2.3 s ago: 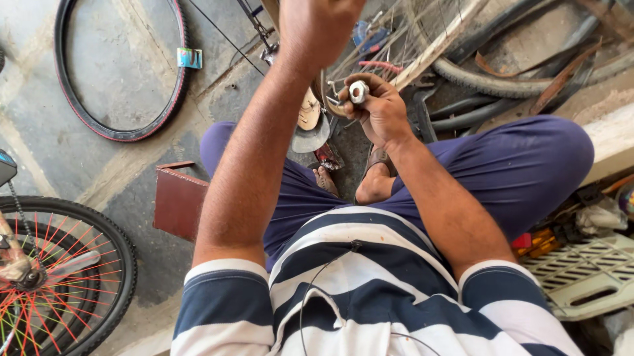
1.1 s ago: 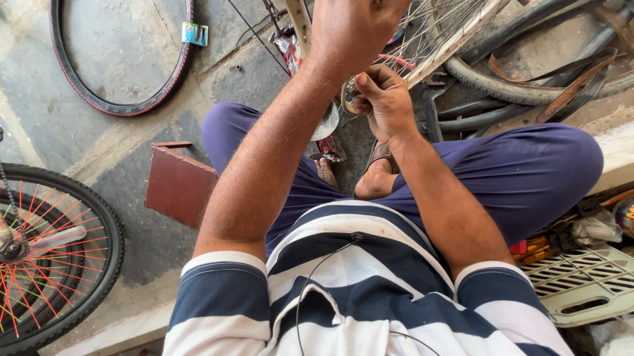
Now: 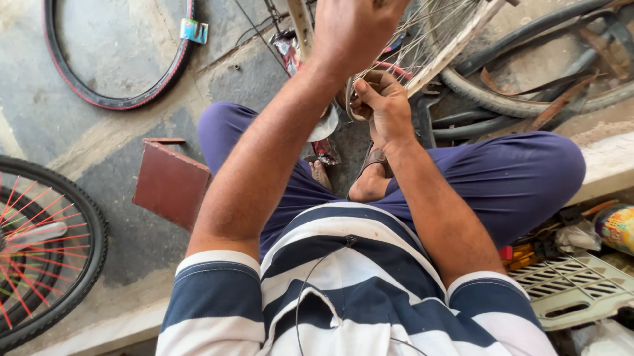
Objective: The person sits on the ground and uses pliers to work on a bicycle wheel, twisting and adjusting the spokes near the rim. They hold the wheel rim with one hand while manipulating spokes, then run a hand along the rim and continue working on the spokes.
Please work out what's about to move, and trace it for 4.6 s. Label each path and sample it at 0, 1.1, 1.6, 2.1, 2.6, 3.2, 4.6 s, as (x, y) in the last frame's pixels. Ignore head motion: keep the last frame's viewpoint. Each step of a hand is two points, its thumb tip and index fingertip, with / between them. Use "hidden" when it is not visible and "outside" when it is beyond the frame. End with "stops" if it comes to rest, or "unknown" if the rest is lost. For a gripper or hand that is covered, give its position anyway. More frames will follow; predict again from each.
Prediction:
small round metal spoke key: (356, 94) hidden hidden (374, 83) (368, 73) hidden (383, 83)
right hand: (361, 82)/(363, 74) (377, 80)/(371, 70) (379, 72)/(374, 65) (373, 64)/(376, 58) (384, 70)/(374, 49) (358, 62)/(358, 53) (399, 77)/(393, 79)

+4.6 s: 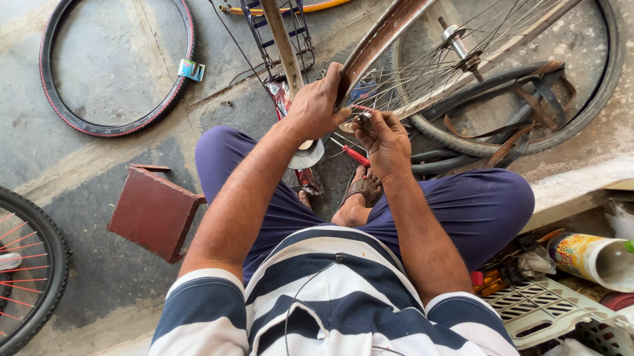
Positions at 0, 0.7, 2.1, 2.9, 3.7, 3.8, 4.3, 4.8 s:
rusty spoked bicycle wheel rim: (451, 47) (449, 43) (515, 22) (449, 11) (453, 35) (450, 34) (437, 60) (428, 69)
small round metal spoke key: (365, 119) hidden hidden hidden hidden hidden (385, 90) (374, 135)
left hand: (349, 114)/(337, 80) (342, 115)/(342, 71) (365, 105)/(365, 44) (359, 95)/(354, 38) (356, 105)/(359, 48) (359, 105)/(361, 47) (371, 100)/(371, 59) (371, 95)/(374, 66)
right hand: (378, 115)/(373, 116) (352, 90)/(353, 86) (370, 100)/(359, 98) (362, 97)/(362, 68) (370, 93)/(360, 83) (372, 101)/(363, 80) (381, 93)/(387, 83) (371, 141)/(372, 130)

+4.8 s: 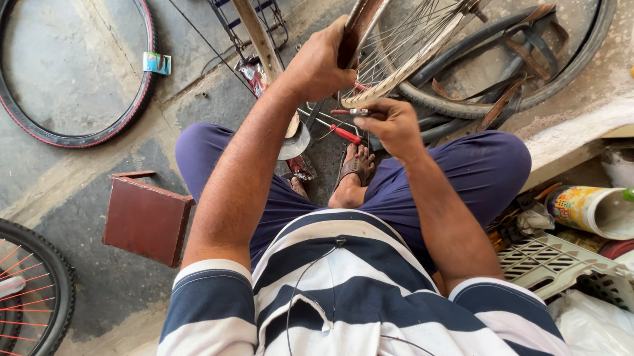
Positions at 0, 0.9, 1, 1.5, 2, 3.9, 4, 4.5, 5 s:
rusty spoked bicycle wheel rim: (411, 35) (411, 21) (411, 21) (398, 47) (394, 49) hidden (420, 7) outside outside
small round metal spoke key: (361, 113) (358, 122) (358, 122) (362, 119) (360, 107) (328, 102) (331, 96) (345, 67) (354, 63)
left hand: (353, 70)/(352, 38) (383, 44)/(362, 14) (382, 44)/(361, 16) (383, 17)/(362, 26) (364, 10)/(356, 23) unknown
right hand: (359, 120)/(358, 108) (353, 122)/(356, 114) (353, 121)/(356, 114) (360, 118)/(358, 109) (362, 105)/(364, 98) (335, 99)/(332, 88) (339, 92)/(336, 84) (356, 68)/(352, 62) (352, 67)/(352, 58)

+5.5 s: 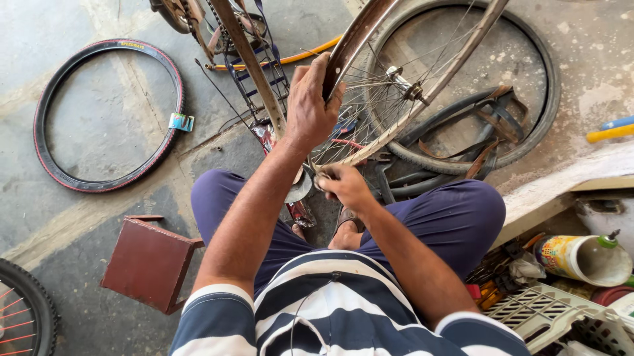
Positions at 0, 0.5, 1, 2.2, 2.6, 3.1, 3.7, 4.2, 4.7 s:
small round metal spoke key: (322, 181) (351, 149) (336, 83) (328, 80) hidden hidden hidden hidden hidden
left hand: (342, 85)/(329, 54) (333, 85)/(320, 46) (323, 96)/(315, 46) (321, 86)/(307, 55) (317, 93)/(311, 55) (333, 99)/(309, 56) (338, 109)/(308, 54) (322, 83)/(312, 48) (318, 82)/(313, 48)
right hand: (321, 180)/(319, 171) (364, 144)/(358, 146) (330, 98)/(338, 84) (325, 92)/(333, 81) (325, 71)/(317, 74) (327, 71)/(315, 68) (316, 72)/(306, 76) (318, 89)/(311, 72) (323, 95)/(312, 71)

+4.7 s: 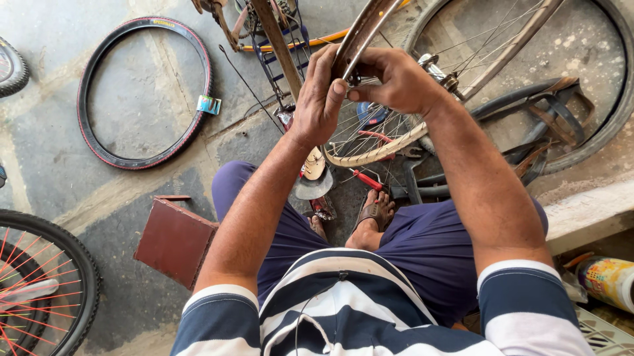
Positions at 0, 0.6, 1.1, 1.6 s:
left hand: (342, 83)/(340, 42) (353, 83)/(348, 44) (354, 95)/(340, 54) (364, 93)/(348, 58)
right hand: (348, 94)/(337, 67) (339, 69)/(356, 64) (353, 98)/(350, 66) (371, 102)/(376, 99)

